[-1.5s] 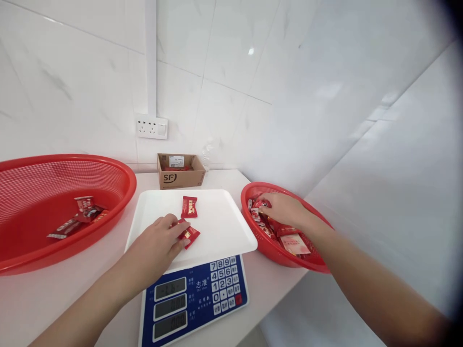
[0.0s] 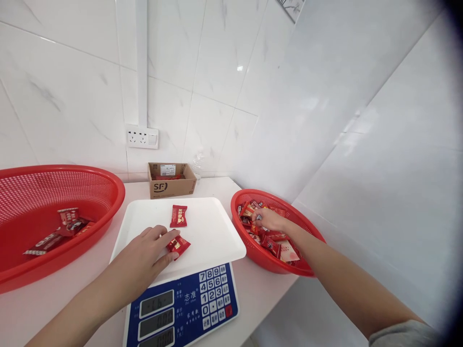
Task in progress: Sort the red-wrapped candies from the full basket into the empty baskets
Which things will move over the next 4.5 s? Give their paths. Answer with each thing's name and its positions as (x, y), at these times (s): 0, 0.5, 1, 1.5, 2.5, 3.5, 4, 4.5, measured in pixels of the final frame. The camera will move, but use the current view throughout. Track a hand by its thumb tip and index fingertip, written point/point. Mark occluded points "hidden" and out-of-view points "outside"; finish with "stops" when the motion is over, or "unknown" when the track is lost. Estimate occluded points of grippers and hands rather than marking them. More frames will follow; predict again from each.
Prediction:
red candy packet with pale lettering: (179, 216) (179, 216) (177, 217) (206, 224) (211, 221) hidden hidden hidden
red candy packet with pale lettering: (178, 246) (174, 248) (171, 247) (161, 236) (161, 238) (169, 236) (164, 234) (164, 234)
orange-red candy with yellow lettering: hidden (202, 217) (183, 235) stops
left hand: (175, 249)/(180, 234) (176, 251)/(183, 241) (175, 250)/(183, 239) (167, 243)/(174, 229) (169, 246)/(178, 231) (169, 244)/(172, 224) (166, 245)/(172, 224) (166, 246)/(172, 225)
right hand: (257, 223)/(254, 223) (207, 211)/(209, 210) (190, 219)/(175, 220) (199, 217)/(189, 216) (218, 233)/(204, 225) unknown

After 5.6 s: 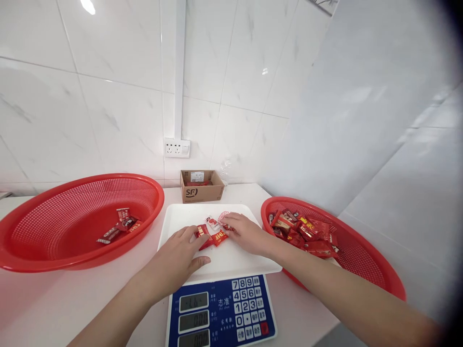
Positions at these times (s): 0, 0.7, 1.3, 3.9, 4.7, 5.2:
left hand: (209, 256)/(212, 238) (217, 259)/(217, 240) (216, 262)/(218, 240) (199, 233)/(200, 217) (200, 237)/(202, 219) (201, 239)/(204, 222)
right hand: (228, 230)/(217, 223) (238, 229)/(227, 222) (231, 233)/(222, 228) unknown

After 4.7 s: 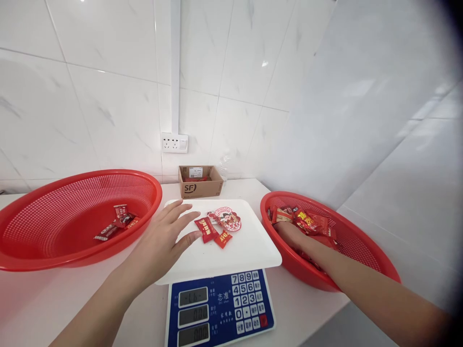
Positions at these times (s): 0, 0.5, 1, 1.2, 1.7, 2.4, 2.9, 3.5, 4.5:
round cartoon-figure packet: (229, 219) (229, 219) (229, 219) (229, 219) (226, 215) (239, 200) (222, 218) (217, 221) (236, 224)
dark red and black candy: hidden (278, 217) (232, 242) (215, 235) (192, 220) (193, 220) (199, 226) (199, 240) (204, 227)
left hand: (198, 233)/(200, 215) (199, 235)/(202, 218) (219, 242)/(223, 220) (206, 225)/(212, 222) (189, 206)/(192, 212) (192, 209)/(192, 204) (207, 223)/(216, 224) (198, 221)/(206, 233) (210, 232)/(203, 201)

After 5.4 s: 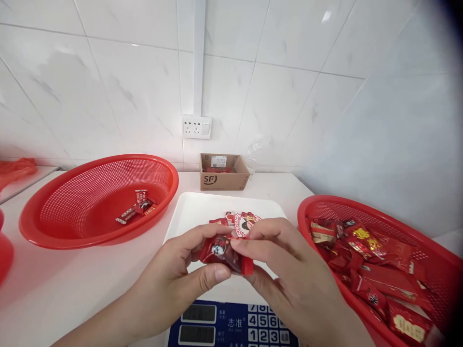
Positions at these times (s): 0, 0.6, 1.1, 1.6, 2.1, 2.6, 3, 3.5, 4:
round cartoon-figure packet: (247, 225) (247, 225) (247, 225) (247, 225) (247, 225) (247, 225) (252, 227) (258, 237) (258, 235)
dark red and black candy: (225, 254) (233, 260) (231, 265) (242, 227) (233, 235) stops
left hand: (228, 267)/(234, 232) (223, 259)/(222, 272) (214, 250)/(215, 270) (236, 282)/(246, 258) (234, 281)/(240, 250) (230, 291)/(234, 254) (241, 316)/(246, 269) (240, 314)/(243, 263) (241, 316)/(244, 265)
right hand: (245, 257)/(233, 253) (249, 253)/(258, 281) (246, 261)/(251, 291) (254, 226)/(259, 244) (245, 248)/(230, 245) (256, 243)/(240, 238) (264, 239)/(252, 225) (277, 225)/(273, 223) (270, 248)/(257, 226)

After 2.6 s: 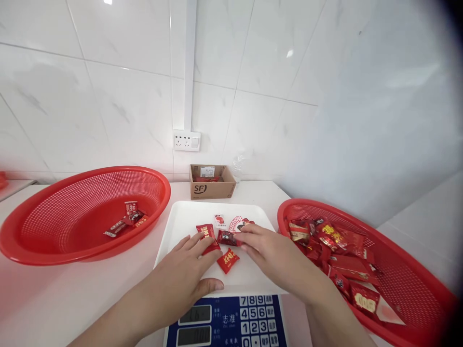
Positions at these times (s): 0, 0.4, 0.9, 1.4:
left hand: (225, 284)/(226, 254) (234, 303)/(237, 266) (234, 301)/(234, 261) (234, 304)/(235, 262)
right hand: (244, 242)/(231, 239) (251, 239)/(240, 228) (261, 225)/(257, 224) (256, 246)/(245, 228)

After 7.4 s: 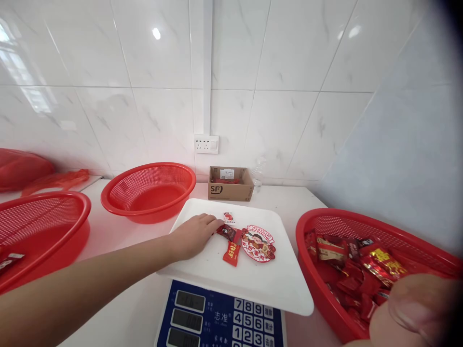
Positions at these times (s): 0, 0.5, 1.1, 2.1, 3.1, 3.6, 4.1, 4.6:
round cartoon-figure packet: (258, 243) (258, 243) (258, 243) (259, 243) (172, 171) (165, 196) stops
dark red and black candy: (229, 232) (229, 232) (192, 190) (143, 193) stops
left hand: (211, 231)/(222, 223) (184, 197)/(184, 191) (193, 194)/(197, 191) (264, 253)/(261, 238) (176, 176)/(168, 183) (173, 180)/(169, 172) unknown

